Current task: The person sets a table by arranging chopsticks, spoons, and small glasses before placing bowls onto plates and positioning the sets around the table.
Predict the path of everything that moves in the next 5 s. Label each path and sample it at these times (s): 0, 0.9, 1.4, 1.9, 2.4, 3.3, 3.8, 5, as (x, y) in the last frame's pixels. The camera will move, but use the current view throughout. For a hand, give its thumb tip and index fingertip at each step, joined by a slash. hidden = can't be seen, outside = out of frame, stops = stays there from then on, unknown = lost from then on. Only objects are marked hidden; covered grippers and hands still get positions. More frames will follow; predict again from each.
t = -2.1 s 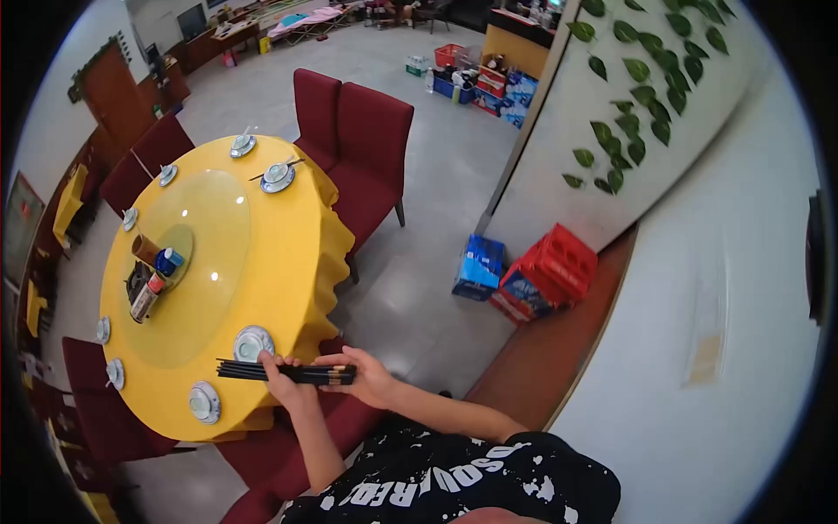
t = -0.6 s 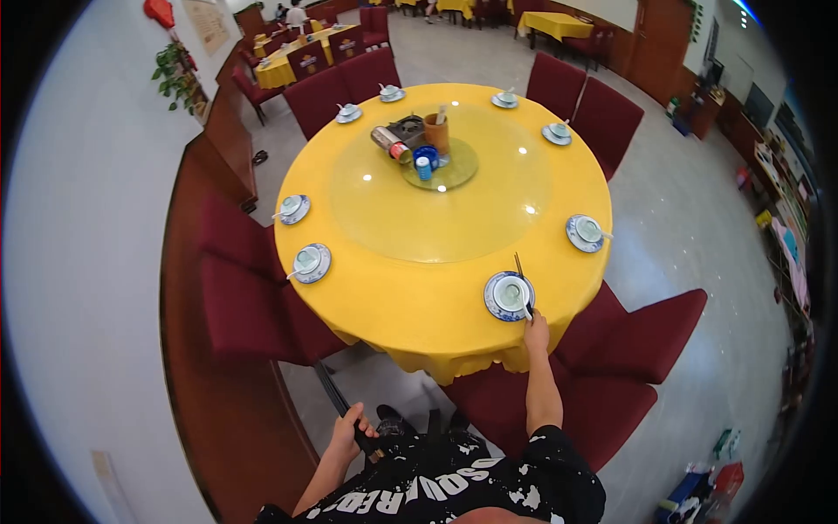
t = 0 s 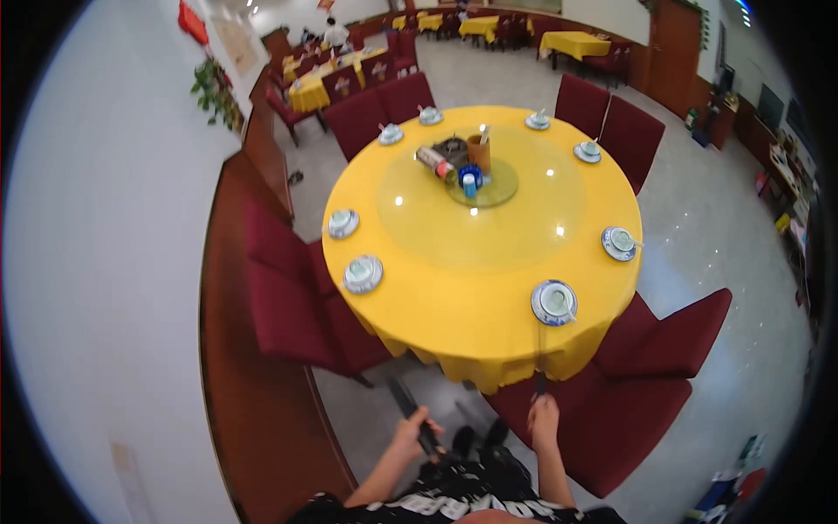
bundle of black chopsticks: (416, 418) (654, 487) (717, 456) (783, 355) (777, 261) (730, 162) (666, 112) (540, 64)
pair of black chopsticks: (541, 363) (683, 429) (731, 448) hidden hidden hidden hidden hidden
left hand: (425, 408)/(427, 416) (669, 485)/(666, 479) (727, 455)/(725, 453) (795, 349)/(791, 356) (781, 257)/(780, 268) (704, 154)/(704, 158) (660, 106)/(657, 107) (558, 63)/(557, 67)
right hand: (539, 398)/(532, 400) outside/(649, 517) (717, 471)/(703, 473) (769, 389)/(767, 391) (779, 273)/(775, 278) (727, 164)/(728, 168) (670, 116)/(674, 120) (545, 66)/(547, 65)

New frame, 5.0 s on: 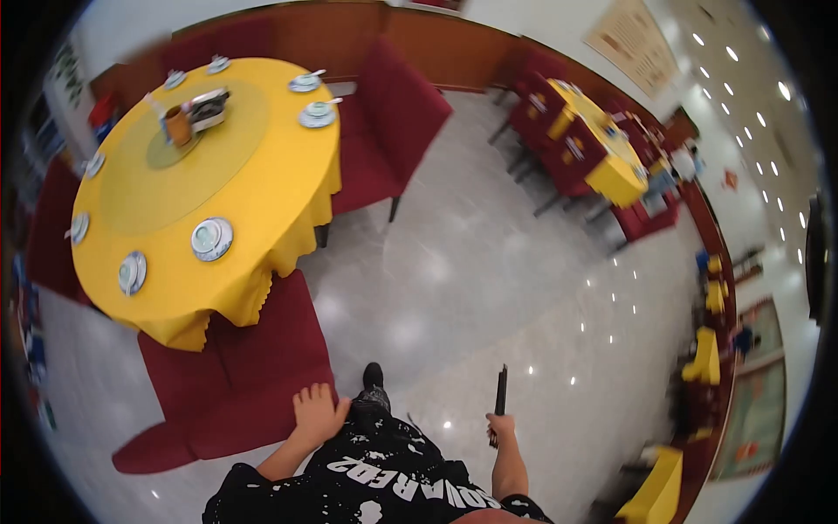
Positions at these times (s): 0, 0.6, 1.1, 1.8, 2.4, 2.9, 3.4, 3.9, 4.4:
bundle of black chopsticks: (500, 403) (471, 264) (303, 149) (284, 141) (286, 139) (278, 147) (281, 147) (281, 149) (275, 145)
left hand: (346, 399)/(333, 386) (375, 262)/(370, 264) (361, 300)/(363, 304) (271, 178)/(253, 180) unknown
right hand: (489, 416)/(491, 423) (468, 280)/(476, 284) (315, 158)/(320, 158) (287, 148)/(291, 131) (288, 146)/(293, 130) (275, 166)/(276, 149) (286, 153)/(285, 140) (303, 174)/(288, 165) (287, 170)/(273, 160)

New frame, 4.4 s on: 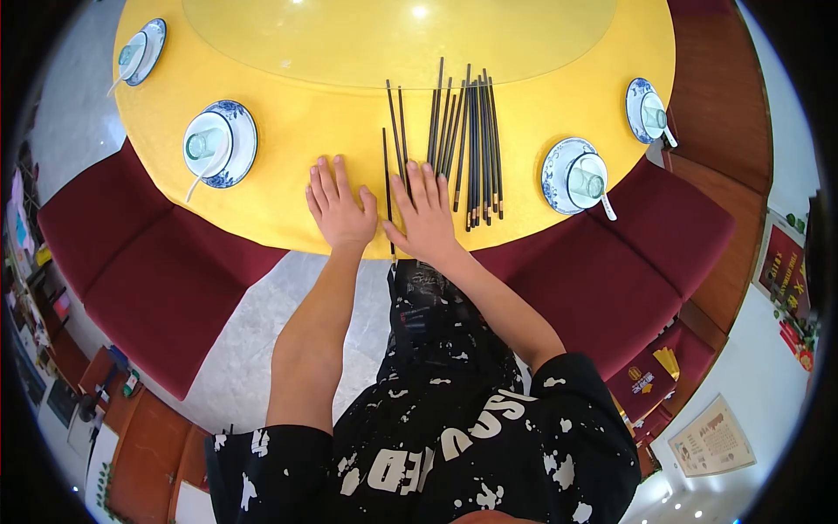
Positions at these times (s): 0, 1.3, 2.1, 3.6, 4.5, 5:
bundle of black chopsticks: (452, 151) (473, 147) (469, 147) (469, 153) stops
right hand: (390, 221)/(401, 175) (437, 211)/(470, 170) (436, 210)/(438, 170) (460, 236)/(459, 212) (457, 247)/(459, 201) (480, 237)/(476, 198)

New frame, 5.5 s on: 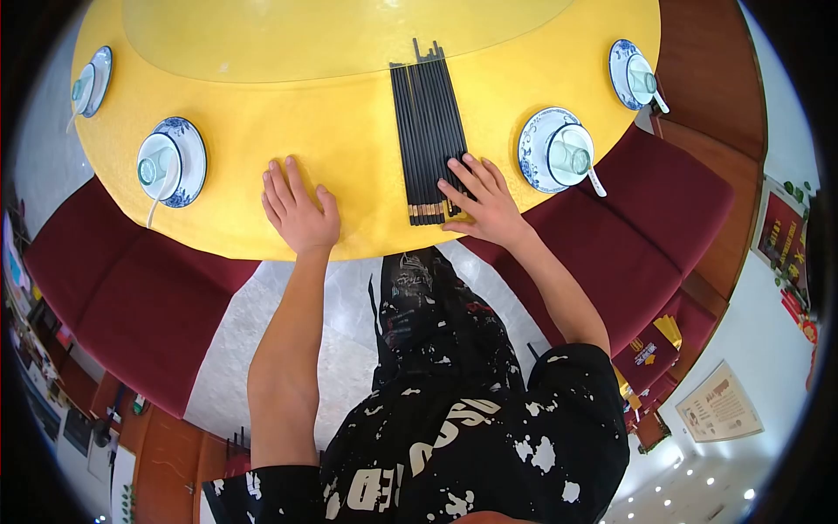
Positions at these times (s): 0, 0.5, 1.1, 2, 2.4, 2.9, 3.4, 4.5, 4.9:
right hand: (450, 223)/(443, 188) (460, 221)/(460, 183) (471, 221)/(467, 183) (454, 234)/(453, 188) (421, 231)/(423, 180) (421, 224)/(423, 171) (435, 234)/(441, 189) (470, 318)/(458, 320) (480, 342)/(473, 337)

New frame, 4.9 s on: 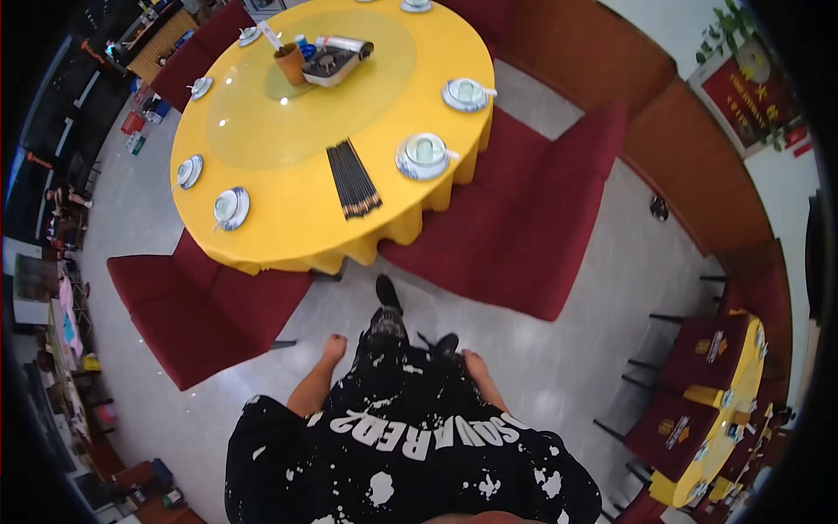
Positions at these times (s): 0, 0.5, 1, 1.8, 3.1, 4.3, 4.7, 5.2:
white ceramic spoon: (446, 153) (446, 153) (452, 152) (630, 159) (480, 79) (578, 42) (507, 0) outside
white ceramic spoon: (486, 92) (486, 92) (486, 92) (486, 92) (482, 83) (578, 43) (507, 0) outside
left hand: (344, 335)/(342, 339) (399, 267)/(397, 274) (448, 147)/(455, 149) (630, 184)/(635, 196) (592, 156)/(587, 156) (602, 128)/(609, 154) (597, 126)/(606, 147) (520, 73)/(517, 78)
right hand: (462, 350)/(461, 356) (500, 356)/(492, 364) (563, 363)/(555, 366) (633, 178)/(624, 183) (486, 83)/(488, 89) (585, 47)/(588, 53) (515, 4)/(517, 8) outside

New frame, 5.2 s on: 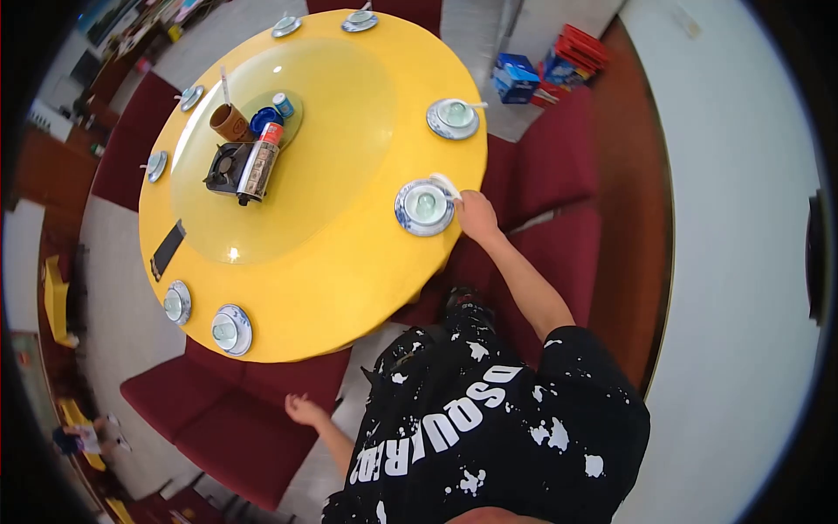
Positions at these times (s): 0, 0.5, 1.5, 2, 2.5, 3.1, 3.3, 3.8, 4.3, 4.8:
white ceramic spoon: (445, 186) (427, 183) (436, 184) (467, 86) (459, 94) (460, 91) (457, 65) (373, 236) (490, 310) (624, 330)
white ceramic spoon: (445, 186) (429, 176) (440, 176) (466, 88) (460, 95) (460, 93) (457, 69) (364, 235) (497, 312) (639, 334)
white ceramic spoon: (448, 199) (430, 191) (436, 192) (465, 92) (459, 99) (459, 95) (456, 72) (372, 246) (485, 312) (616, 330)
white ceramic spoon: (474, 106) (474, 106) (474, 106) (474, 106) (461, 103) (460, 99) (457, 76) (370, 252) (481, 311) (612, 329)
left hand: (294, 398)/(288, 394) (366, 330)/(361, 334) unknown
right hand: (456, 201)/(463, 202) (445, 193)/(448, 189) (452, 197)/(456, 190) (478, 92)/(479, 89) (474, 101)/(473, 94) (471, 99)/(473, 97) (467, 81)/(467, 83) (392, 254)/(393, 263) (500, 344)/(489, 347) (652, 359)/(647, 355)

